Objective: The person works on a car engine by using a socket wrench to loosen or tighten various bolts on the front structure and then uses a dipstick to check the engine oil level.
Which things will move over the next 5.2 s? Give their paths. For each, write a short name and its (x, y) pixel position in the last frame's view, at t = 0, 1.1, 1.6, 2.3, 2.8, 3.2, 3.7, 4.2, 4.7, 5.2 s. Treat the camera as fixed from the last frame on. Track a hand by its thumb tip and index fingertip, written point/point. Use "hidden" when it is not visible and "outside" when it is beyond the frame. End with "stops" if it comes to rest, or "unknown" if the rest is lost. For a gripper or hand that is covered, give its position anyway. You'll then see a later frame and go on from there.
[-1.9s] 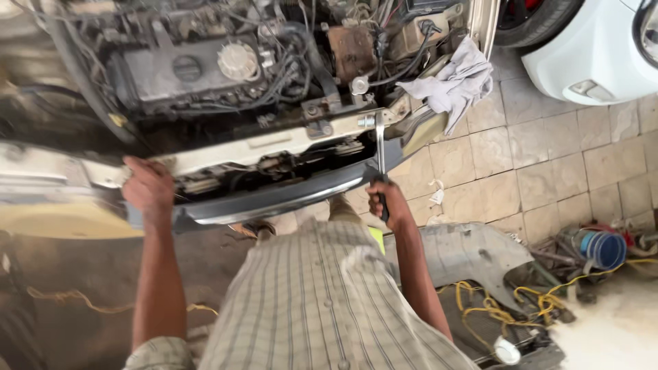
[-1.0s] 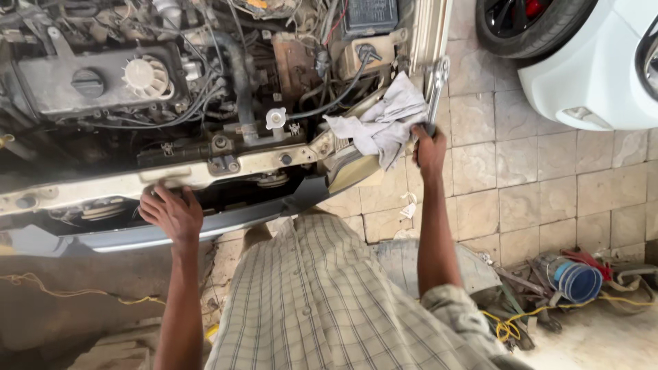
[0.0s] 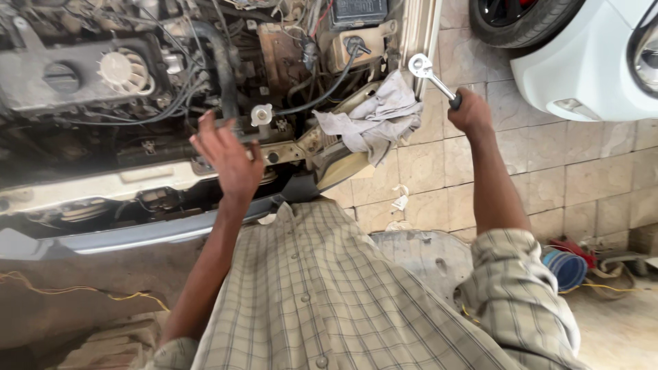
chrome ratchet wrench with black handle: (443, 88) (397, 95) (179, 161) (126, 205) (148, 209) (159, 198) (152, 177) (139, 176) stops
left hand: (250, 140)/(231, 126) (220, 174)/(204, 158) (127, 179)/(154, 165) (155, 191)/(164, 190) (151, 194)/(160, 194) (100, 215)/(98, 212) (4, 198)/outside outside outside outside
right hand: (454, 106)/(457, 100) (375, 108)/(378, 110) (173, 187)/(182, 183) (124, 233)/(135, 219) (146, 231)/(153, 224) (161, 216)/(168, 215) (149, 188)/(155, 194) (133, 189)/(143, 193) (129, 192)/(140, 193) (129, 193)/(141, 191)

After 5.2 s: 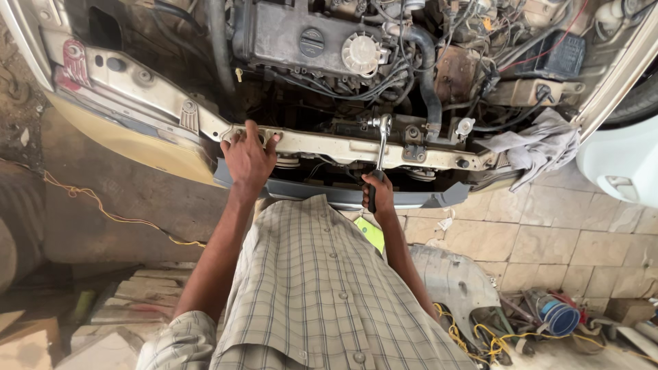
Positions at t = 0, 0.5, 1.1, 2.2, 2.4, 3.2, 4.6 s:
chrome ratchet wrench with black handle: (379, 162) (380, 166) (378, 170) (384, 167) (393, 164) (388, 160) (380, 167)
round white ribbed plastic cap: (361, 53) (361, 53) (361, 53) (361, 53) (361, 53) (361, 53) (278, 56)
left hand: (272, 137)/(255, 134) (294, 121)/(280, 97) (288, 124)/(284, 107) (276, 122)/(270, 107) (278, 122)/(271, 107) (283, 124)/(276, 108) (289, 75)/(271, 38)
right hand: (365, 176)/(369, 177) (365, 181)/(368, 182) (360, 182)/(367, 187) (373, 180)/(375, 180) (380, 177)/(383, 178) (376, 175)/(381, 178) (367, 188)/(372, 195)

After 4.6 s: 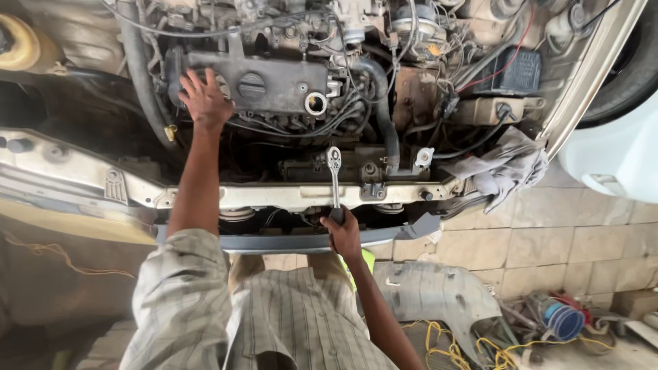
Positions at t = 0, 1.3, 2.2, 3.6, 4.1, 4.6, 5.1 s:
chrome ratchet wrench with black handle: (336, 195) (329, 188) (319, 193) (326, 192) (249, 208) (30, 64) outside
left hand: (233, 106)/(208, 72) (275, 104)/(259, 78) (203, 168)/(198, 166) (206, 181)/(201, 169) (170, 181)/(165, 159) outside outside
right hand: (324, 220)/(331, 226) (317, 208)/(325, 212) (304, 210)/(309, 213) (311, 211)/(317, 214) (227, 222)/(233, 233) (18, 88)/(35, 103) (52, 28)/(75, 22)

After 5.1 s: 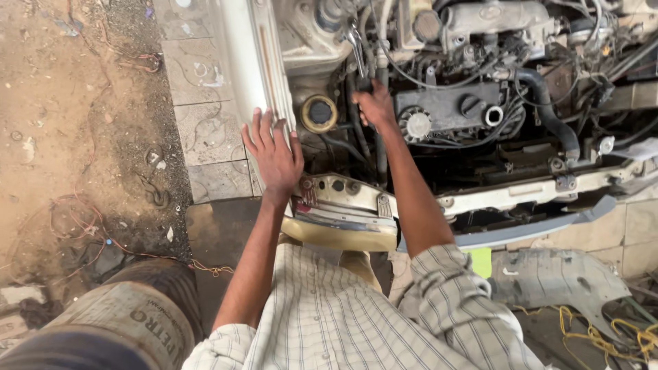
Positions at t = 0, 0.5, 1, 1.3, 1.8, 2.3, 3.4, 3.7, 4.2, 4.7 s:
chrome ratchet wrench with black handle: (361, 70) (358, 75) (346, 88) (356, 79) (369, 69) (365, 72) (339, 77) (368, 68) (364, 76) (386, 65)
left hand: (292, 132)/(283, 119) (289, 134)/(281, 123) (340, 43)/(327, 46) (336, 26)/(332, 31) (336, 32)/(334, 29) (338, 34)/(334, 26) (326, 42)/(327, 28) (319, 44)/(323, 36) (338, 47)/(343, 31) (359, 43)/(349, 33)
right hand: (356, 97)/(360, 89) (353, 106)/(367, 88) (341, 120)/(358, 101) (356, 107)/(367, 83) (377, 85)/(384, 65) (377, 88)/(386, 77) (340, 118)/(358, 98) (396, 89)/(405, 66) (378, 99)/(394, 80) (404, 84)/(406, 63)

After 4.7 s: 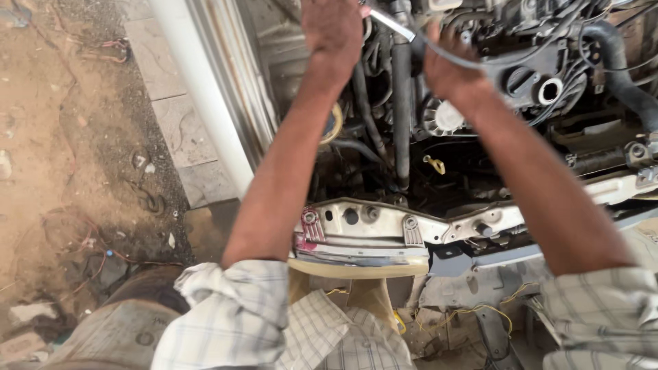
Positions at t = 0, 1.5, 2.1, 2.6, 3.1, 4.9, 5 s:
chrome ratchet wrench with black handle: (406, 34) (354, 59) (349, 68) (392, 24) (329, 68) hidden hidden
left hand: (367, 6)/outside outside (359, 7)/outside outside (254, 77)/(231, 27) unknown
right hand: (433, 61)/(435, 28) (365, 104)/(384, 73) (353, 108)/(373, 87) (423, 51)/(426, 26) (346, 117)/(354, 90) unknown

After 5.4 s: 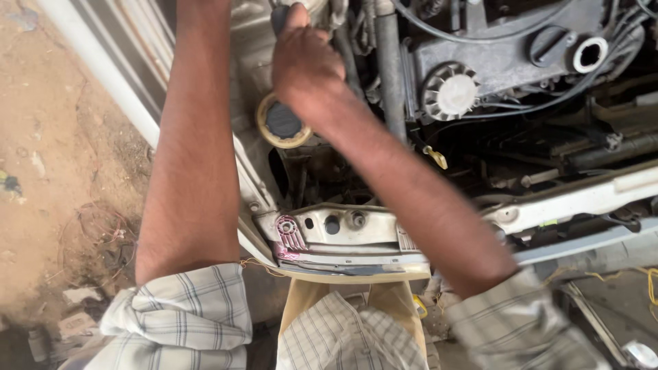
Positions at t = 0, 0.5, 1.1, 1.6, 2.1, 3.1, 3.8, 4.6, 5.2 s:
chrome ratchet wrench with black handle: (280, 15) outside (298, 1) outside outside (546, 218) outside outside outside
right hand: (295, 65)/(314, 18) (300, 52)/(326, 16) (313, 53)/(334, 11) (364, 21)/outside (343, 24)/outside (541, 286)/(517, 244) outside outside outside

